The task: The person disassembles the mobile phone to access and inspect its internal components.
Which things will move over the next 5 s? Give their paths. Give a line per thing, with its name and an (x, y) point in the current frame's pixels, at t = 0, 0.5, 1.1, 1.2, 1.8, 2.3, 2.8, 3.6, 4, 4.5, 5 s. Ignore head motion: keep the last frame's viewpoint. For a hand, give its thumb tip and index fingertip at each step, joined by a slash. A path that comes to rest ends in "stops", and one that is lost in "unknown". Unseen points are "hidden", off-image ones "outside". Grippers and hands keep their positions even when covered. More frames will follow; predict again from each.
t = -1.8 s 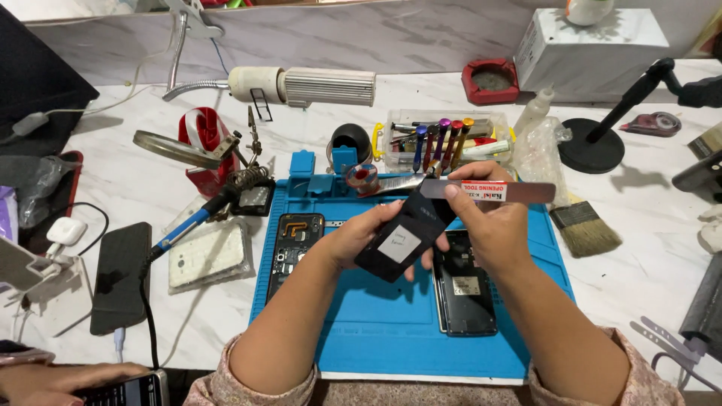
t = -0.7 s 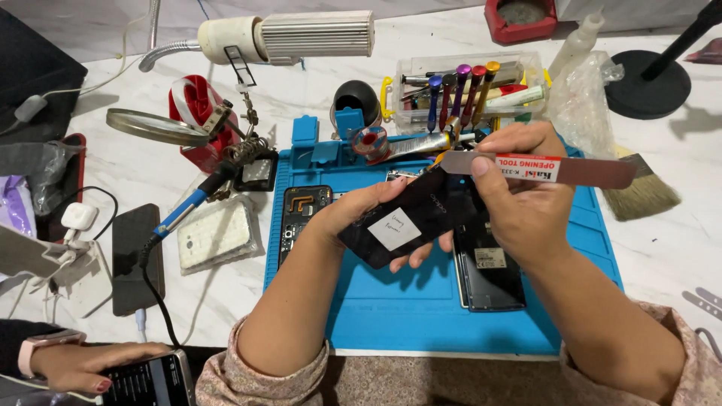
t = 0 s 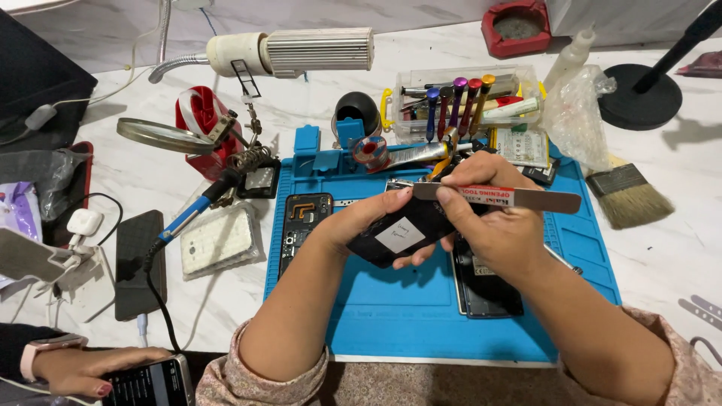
black phone back cover with white sticker: (408, 230) (406, 217) (400, 225) (400, 225) (407, 223) (415, 168) (360, 166) (371, 169) (371, 167) (388, 170) (389, 164)
flat metal opening tool with red label: (496, 196) (533, 170) (525, 177) (527, 176) (513, 167) (538, 146) (456, 236) (435, 190) (436, 186) (448, 201) (462, 214)
left hand: (411, 192)/(460, 209) (403, 177)/(454, 191) (405, 192)/(451, 204) (406, 193)/(450, 208) (408, 201)/(433, 234) (394, 183)/(428, 122) (288, 142)/(382, 116) (306, 135)/(399, 124) (313, 128)/(399, 122) (331, 128)/(381, 128) (328, 124)/(381, 136)
right hand: (465, 177)/(474, 170) (479, 158)/(491, 155) (470, 169)/(482, 164) (470, 168)/(481, 163) (455, 172)/(462, 170) (494, 132)/(505, 128) (410, 209)/(405, 205) (443, 172)/(415, 175) (432, 172)/(435, 140) (435, 171)/(426, 157) (437, 184)/(422, 169)

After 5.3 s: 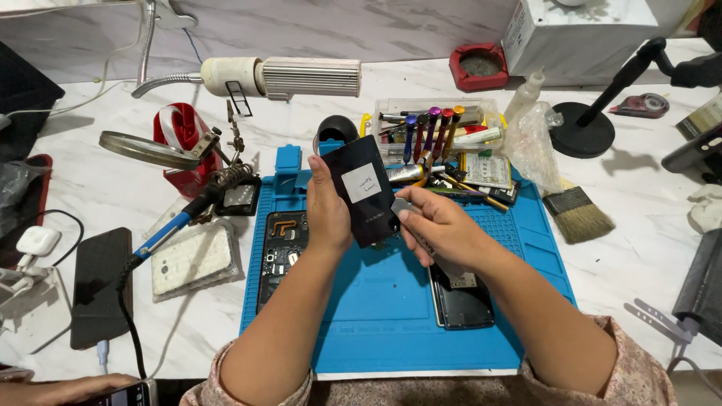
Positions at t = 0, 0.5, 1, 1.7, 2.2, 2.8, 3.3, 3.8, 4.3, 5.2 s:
black phone back cover with white sticker: (364, 192) (372, 180) (370, 178) (379, 184) (377, 183) (389, 190) (390, 188) (385, 186) (386, 190) (392, 197)
flat metal opening tool with red label: (429, 239) (433, 234) (442, 231) (443, 227) (443, 236) (455, 234) (455, 235) (461, 223) (455, 230) (456, 237)
left hand: (308, 165)/(358, 172) (385, 186)/(381, 169) (386, 188)/(378, 167) (386, 177)/(384, 165) (389, 177)/(383, 169) (402, 189)/(395, 179) (400, 191)/(396, 180) (399, 183)/(395, 174) (398, 185)/(393, 178) (405, 195)/(402, 190)
right hand: (406, 217)/(386, 207) (410, 208)/(393, 204) (420, 204)/(408, 189) (421, 201)/(407, 180) (417, 210)/(402, 198) (425, 204)/(419, 207) (423, 199)/(424, 208) (432, 189)/(423, 195) (429, 204)/(413, 187) (428, 202)/(416, 204)

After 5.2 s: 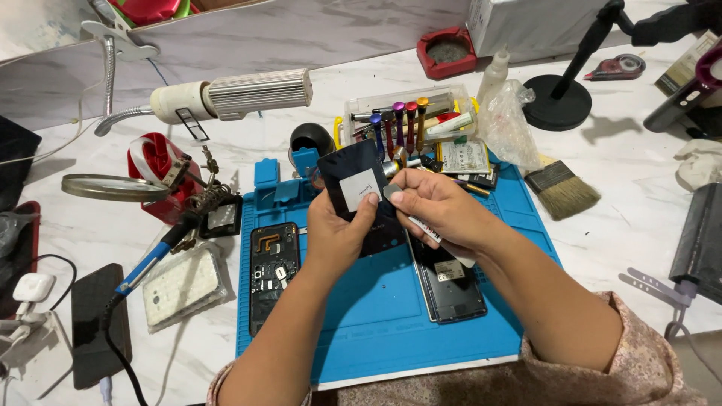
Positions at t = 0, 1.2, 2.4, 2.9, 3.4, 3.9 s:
black phone back cover with white sticker: (361, 196) (366, 196) (371, 200) (373, 202) (370, 203) (375, 208)
flat metal opening tool with red label: (429, 228) (438, 221) (438, 223) (432, 224) (444, 211) (436, 218)
left hand: (373, 193)/(371, 188) (377, 194)/(372, 184) (379, 199)/(375, 188) (383, 203)/(379, 189) (380, 201)/(375, 187) (386, 204)/(382, 189)
right hand: (395, 197)/(385, 200) (400, 194)/(387, 190) (403, 199)/(392, 190) (399, 194)/(394, 194) (414, 189)/(393, 185) (401, 190)/(393, 193)

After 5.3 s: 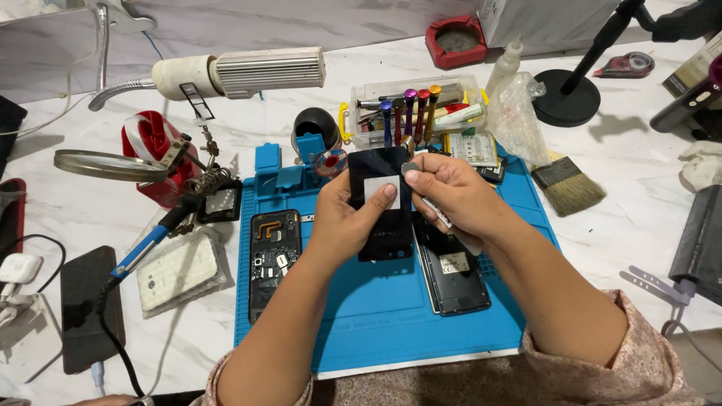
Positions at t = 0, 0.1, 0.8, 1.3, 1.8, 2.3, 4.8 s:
left hand: (393, 186)/(387, 184) (392, 184)/(387, 182) (383, 180)/(379, 175) (386, 184)/(383, 180) (382, 178)/(379, 177) (396, 188)/(392, 184) (400, 183)/(398, 173)

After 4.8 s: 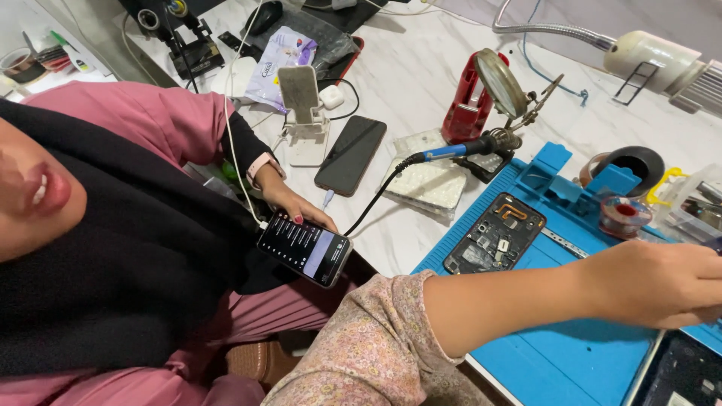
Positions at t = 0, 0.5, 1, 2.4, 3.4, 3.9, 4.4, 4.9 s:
black phone back cover with white sticker: hidden hidden outside outside (719, 289) outside outside outside
left hand: (720, 303)/outside (716, 284)/outside outside outside outside outside outside outside

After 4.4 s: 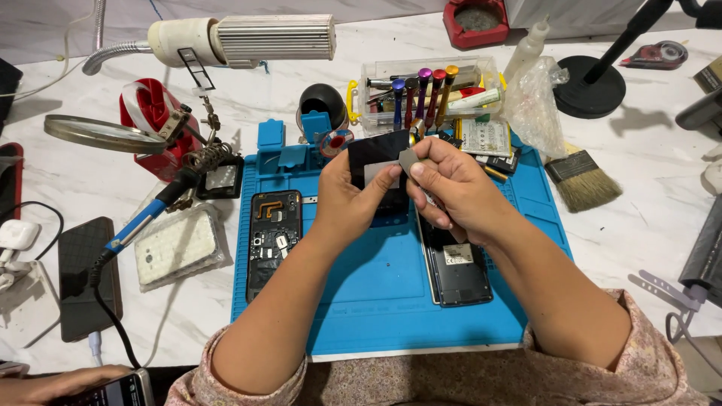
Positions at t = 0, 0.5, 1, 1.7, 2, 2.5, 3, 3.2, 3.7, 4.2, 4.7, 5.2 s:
black phone back cover with white sticker: (380, 177) (374, 176) (379, 174) (377, 180) (382, 181) (374, 178) (372, 182) (374, 183) (375, 185) (387, 191) (377, 188) (380, 192)
flat metal opening tool with red label: (433, 195) (437, 193) (431, 198) (437, 195) (435, 200) (444, 186) (436, 197) (436, 197) (447, 183) stops
left hand: (398, 167)/(391, 157) (389, 158)/(380, 147) (393, 165)/(387, 152) (391, 162)/(384, 151) (398, 166)/(395, 156) (385, 165)/(378, 154) (391, 160)/(378, 153) (389, 165)/(382, 157) (393, 168)/(385, 157) (405, 175)/(400, 165) (394, 170)/(386, 161) (398, 175)/(391, 162)
right hand: (415, 167)/(405, 163) (420, 168)/(399, 156) (415, 167)/(403, 158) (421, 164)/(403, 156) (417, 164)/(404, 161) (429, 156)/(410, 162) (417, 170)/(397, 162) (414, 169)/(402, 164) (426, 154)/(415, 164) (422, 157)/(413, 172) (423, 158)/(411, 176) (427, 151)/(413, 166)

